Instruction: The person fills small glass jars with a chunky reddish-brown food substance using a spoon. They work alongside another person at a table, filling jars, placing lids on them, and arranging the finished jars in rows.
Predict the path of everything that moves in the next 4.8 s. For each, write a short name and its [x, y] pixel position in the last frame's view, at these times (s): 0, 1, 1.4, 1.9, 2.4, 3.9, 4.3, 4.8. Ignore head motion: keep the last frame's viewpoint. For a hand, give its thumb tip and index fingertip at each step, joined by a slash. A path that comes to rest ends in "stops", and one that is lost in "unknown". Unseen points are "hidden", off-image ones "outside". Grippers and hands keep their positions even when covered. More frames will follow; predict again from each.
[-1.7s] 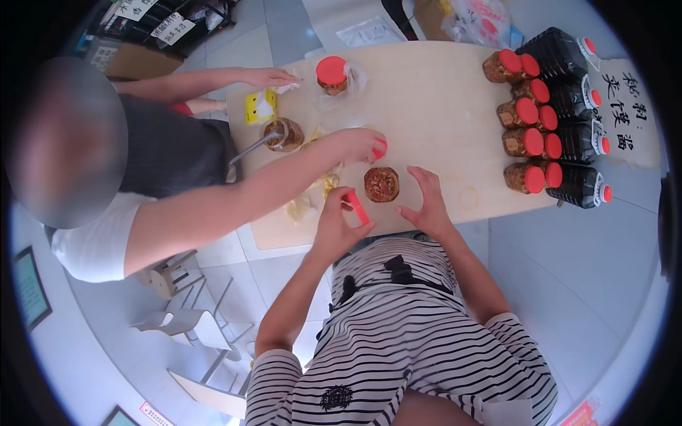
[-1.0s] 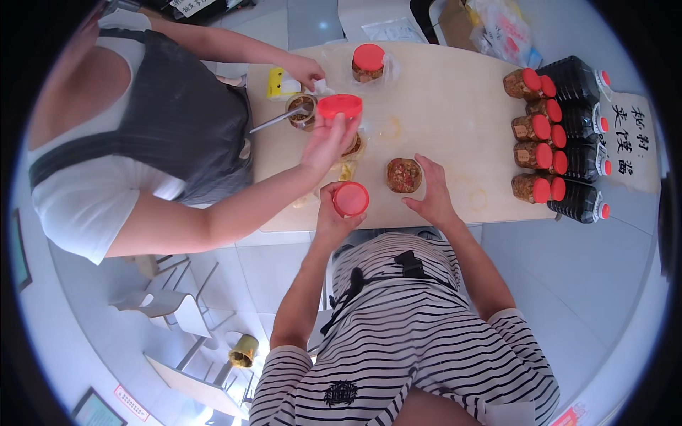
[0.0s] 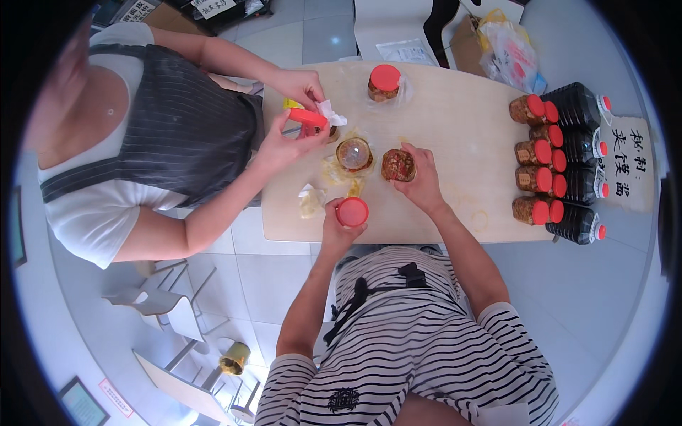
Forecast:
glass jar of chunky sauce: [397, 165] [395, 156] [399, 155] [401, 156] [395, 156] [386, 140] stops
left hand: [366, 225]/[342, 201] [372, 226]/[359, 198] stops
right hand: [394, 181]/[402, 145] [395, 171]/[400, 135] [397, 170]/[404, 134] [398, 172]/[405, 136] [391, 172]/[399, 135] [381, 156]/[392, 118] stops

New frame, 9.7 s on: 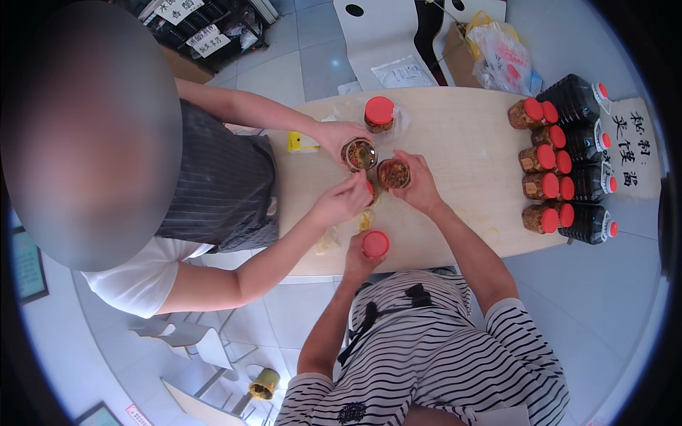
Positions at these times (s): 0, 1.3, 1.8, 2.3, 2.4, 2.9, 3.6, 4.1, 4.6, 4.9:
glass jar of chunky sauce: [393, 175] [395, 179] [399, 182] [400, 192] [402, 195] [403, 206] [406, 211] stops
red screw lid: [375, 244] [374, 247] [374, 243] [363, 240] [361, 239] [359, 238] [379, 224] [398, 211] [405, 213] [402, 204]
left hand: [383, 258]/[369, 231] [385, 257]/[371, 231] [383, 256]/[368, 230] [374, 252]/[356, 229] [372, 251]/[353, 228] [374, 247]/[349, 224] [389, 235]/[373, 204] [401, 227]/[395, 189] [407, 227]/[400, 193] [432, 216]/[414, 198]
right hand: [394, 189]/[395, 151] [393, 191]/[399, 158] [399, 198]/[402, 163] [401, 208]/[404, 172] [403, 211]/[405, 174] [407, 221]/[406, 185] [416, 232]/[431, 193] [418, 228]/[427, 197] [426, 225]/[433, 199] [426, 219]/[431, 195]

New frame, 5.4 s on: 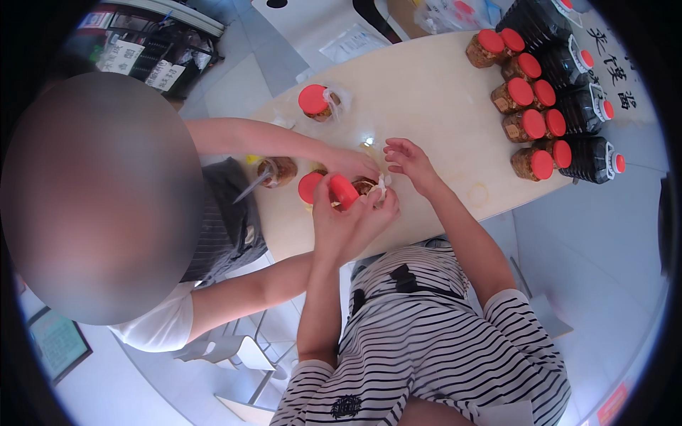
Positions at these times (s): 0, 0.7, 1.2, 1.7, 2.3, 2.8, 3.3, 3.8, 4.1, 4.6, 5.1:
red screw lid: [342, 193] [335, 216] [337, 234] [336, 238] [338, 268] [333, 270] [332, 264] [332, 258] [334, 254] [333, 244] [333, 237]
clear plastic inner seal: [368, 141] [368, 141] [390, 147] [415, 155] [423, 174] [381, 188] [381, 191] [379, 193] [378, 194] [375, 196] [366, 199]
left hand: [363, 197]/[337, 173] [358, 227]/[326, 193] [363, 251]/[324, 206] [361, 257]/[327, 215] [358, 291]/[334, 241] [352, 290]/[329, 245] [351, 284]/[328, 242] [350, 276]/[327, 237] [352, 271]/[329, 234] [348, 252]/[323, 230] [327, 231]/[311, 218]
right hand: [389, 158]/[388, 142] [392, 162]/[371, 145] [392, 165]/[388, 145] [410, 159]/[409, 152] [411, 181]/[415, 175] [389, 208]/[385, 205] [386, 214]/[379, 204] [385, 214]/[380, 194] [384, 211]/[380, 189] [386, 204]/[380, 184] [391, 198]/[384, 178]

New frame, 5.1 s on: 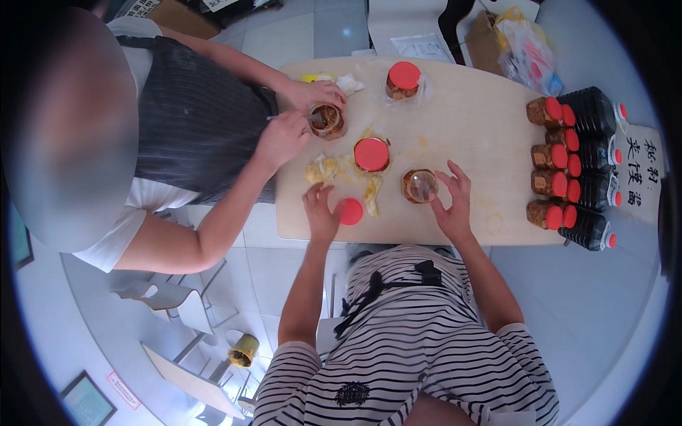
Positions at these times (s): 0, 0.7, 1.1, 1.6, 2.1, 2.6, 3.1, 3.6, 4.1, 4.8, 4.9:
crumpled oil-stained tissue: [321, 169] [437, 194] [430, 174] [431, 169] [425, 172] [438, 178] [415, 174] [446, 195] [443, 163] hidden hidden
left hand: [341, 204]/[333, 185] [421, 214]/[423, 199] [419, 210]/[425, 198] [418, 211]/[424, 198] [417, 208]/[425, 194] [419, 207]/[422, 196] [417, 204]/[423, 193] [419, 204]/[425, 194] [419, 179]/[426, 168] [421, 168]/[424, 161] [423, 166]/[425, 159]
right hand: [431, 194]/[435, 173] [425, 204]/[419, 189] [429, 185]/[423, 174] [427, 179]/[420, 169] [420, 177]/[410, 171] [431, 189]/[430, 175] [418, 176]/[400, 175] [429, 200]/[435, 195] [436, 199]/[432, 188] [432, 204]/[423, 193] [437, 200]/[427, 189]

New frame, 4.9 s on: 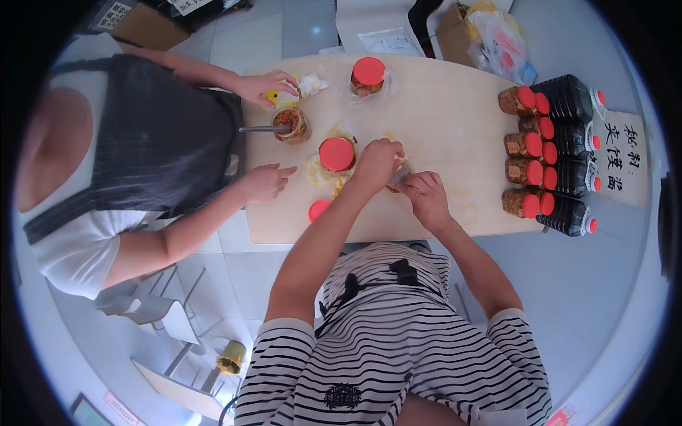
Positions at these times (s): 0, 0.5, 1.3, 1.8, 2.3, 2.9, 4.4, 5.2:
glass jar of chunky sauce: [399, 176] [405, 173] [402, 173] [404, 172] [411, 176] [423, 178] [423, 152] [419, 149]
clear plastic inner seal: [402, 175] [402, 175] [389, 178] [390, 176] [400, 181] [420, 189] [425, 156] [422, 152]
crumpled oil-stained tissue: hidden hidden [392, 170] [388, 166] [399, 164] [418, 150] [398, 146] [404, 165]
left hand: [394, 164]/[396, 156] [399, 164]/[400, 155] [390, 184]/[385, 173] [386, 188]/[388, 172] [390, 175]/[397, 156] [405, 161]/[418, 149] [391, 149]/[391, 135] [395, 158]/[403, 148]
right hand: [409, 197]/[398, 187] [412, 192]/[403, 185] [414, 188]/[403, 159] [414, 188]/[401, 157] [426, 190]/[410, 159] [447, 196]/[427, 165] [432, 172]/[439, 130] [429, 161]/[440, 125]

